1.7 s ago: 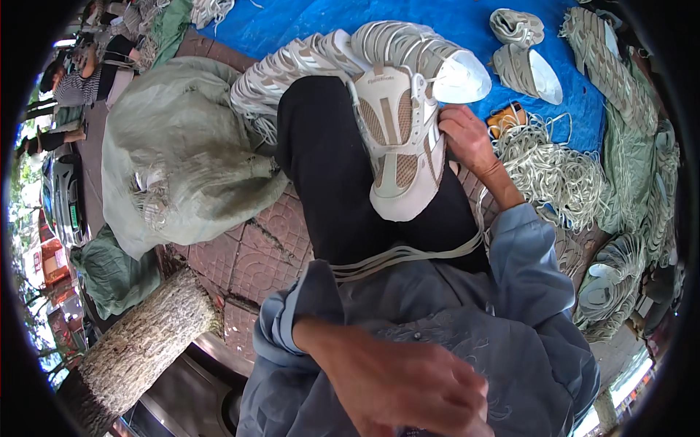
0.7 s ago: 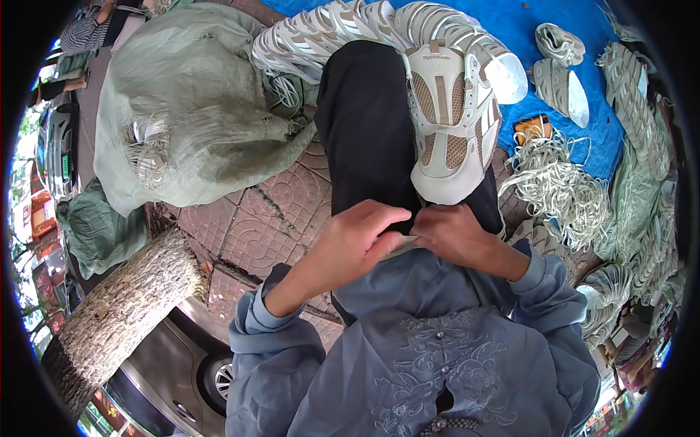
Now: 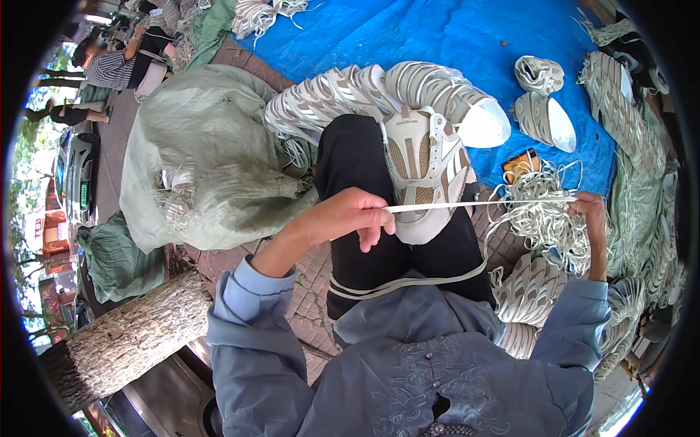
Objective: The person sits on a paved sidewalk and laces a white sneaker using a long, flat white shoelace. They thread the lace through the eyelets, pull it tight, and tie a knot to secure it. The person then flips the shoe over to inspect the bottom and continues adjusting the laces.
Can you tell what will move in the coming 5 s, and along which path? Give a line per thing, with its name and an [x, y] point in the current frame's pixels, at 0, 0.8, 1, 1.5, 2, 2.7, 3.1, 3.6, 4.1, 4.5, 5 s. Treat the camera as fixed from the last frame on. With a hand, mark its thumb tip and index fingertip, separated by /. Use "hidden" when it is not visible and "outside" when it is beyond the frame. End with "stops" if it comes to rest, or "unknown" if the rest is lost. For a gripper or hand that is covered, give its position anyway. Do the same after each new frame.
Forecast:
flat white shoelace: [481, 203] [490, 198] [460, 178] [452, 192] [441, 191] [471, 173] [461, 161] [448, 133] [443, 132] [479, 177] [440, 207]
left hand: [389, 217]/[388, 233] [391, 164]/[402, 189] [428, 168]/[450, 184] [446, 222]/[445, 197] [430, 240]/[440, 223] [447, 214]/[457, 195] [440, 270]/[455, 257] [423, 279]/[443, 269] [427, 275]/[443, 268] [428, 276]/[443, 268] [430, 242]/[438, 224]
right hand: [574, 202]/[571, 207] [587, 196]/[589, 181] [471, 219]/[466, 201] [466, 197]/[466, 191] [449, 196]/[453, 190] [449, 142]/[450, 138] [443, 138]/[446, 135] [439, 133]/[445, 131] [438, 133]/[441, 131] [457, 179]/[460, 175] [451, 209]/[455, 204]

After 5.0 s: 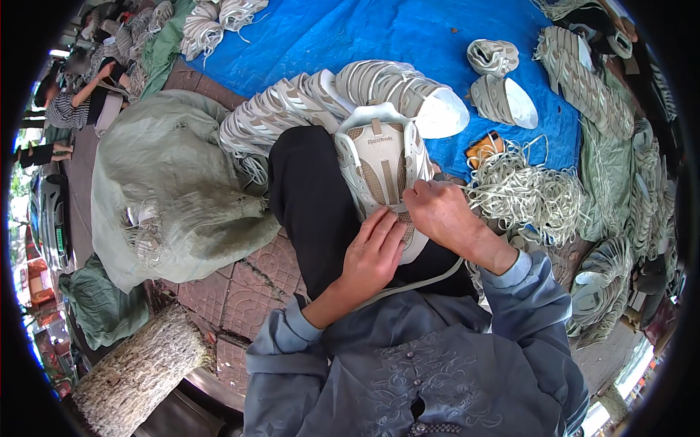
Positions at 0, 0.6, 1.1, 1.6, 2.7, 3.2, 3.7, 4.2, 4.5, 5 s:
flat white shoelace: [402, 206] [405, 202] [403, 200] [399, 199] [395, 197] [392, 195] [393, 192] [389, 194] [385, 192] [391, 194]
left hand: [398, 244]/[403, 225] [407, 240]/[410, 223] [409, 239]/[411, 220] [405, 239]/[409, 223] [399, 232]/[405, 222] [378, 206]/[376, 197] [371, 196]/[376, 195] [379, 191]/[375, 192] [344, 186]/[347, 188] [374, 187]/[355, 190]
right hand: [415, 207]/[418, 202] [420, 203]/[423, 199] [419, 203]/[422, 198] [411, 196]/[412, 193] [407, 187]/[404, 185] [400, 192]/[400, 184] [398, 191]/[395, 182] [396, 194]/[393, 181] [409, 196]/[405, 172] [412, 196]/[407, 178]

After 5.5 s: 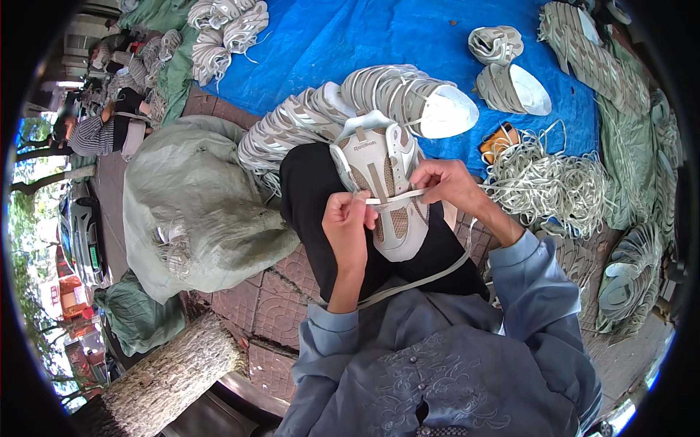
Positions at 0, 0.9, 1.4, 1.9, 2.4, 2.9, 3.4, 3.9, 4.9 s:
white and tan sneaker upper: [383, 186] [383, 186] [383, 186] [383, 186] [383, 186] [383, 186] [383, 186] [388, 199] [390, 204]
flat white shoelace: [394, 199] [385, 201] [382, 194] outside outside [348, 264] [324, 260] [377, 210] [377, 205]
left hand: [360, 195]/[362, 201] [106, 261]/[107, 253] unknown
right hand: [422, 200]/[416, 186] [587, 127]/[584, 118] unknown

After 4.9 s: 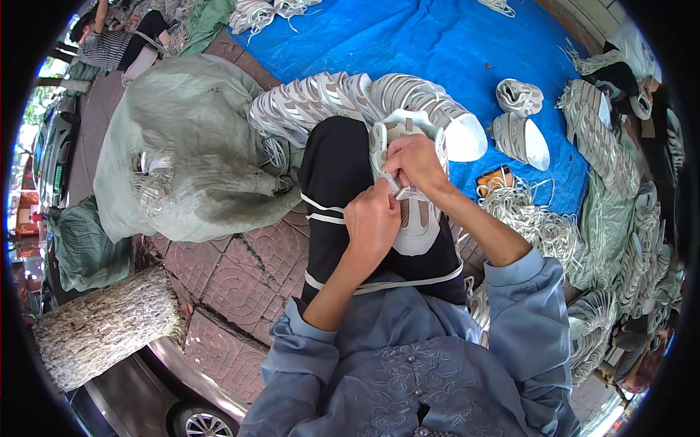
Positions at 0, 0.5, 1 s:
flat white shoelace: [398, 192] [339, 208] [313, 205]
left hand: [386, 196]/[385, 196] [403, 197]/[400, 187] [406, 190]/[404, 178]
right hand: [387, 165]/[393, 168] [393, 165]/[397, 164] [411, 168]/[408, 167]

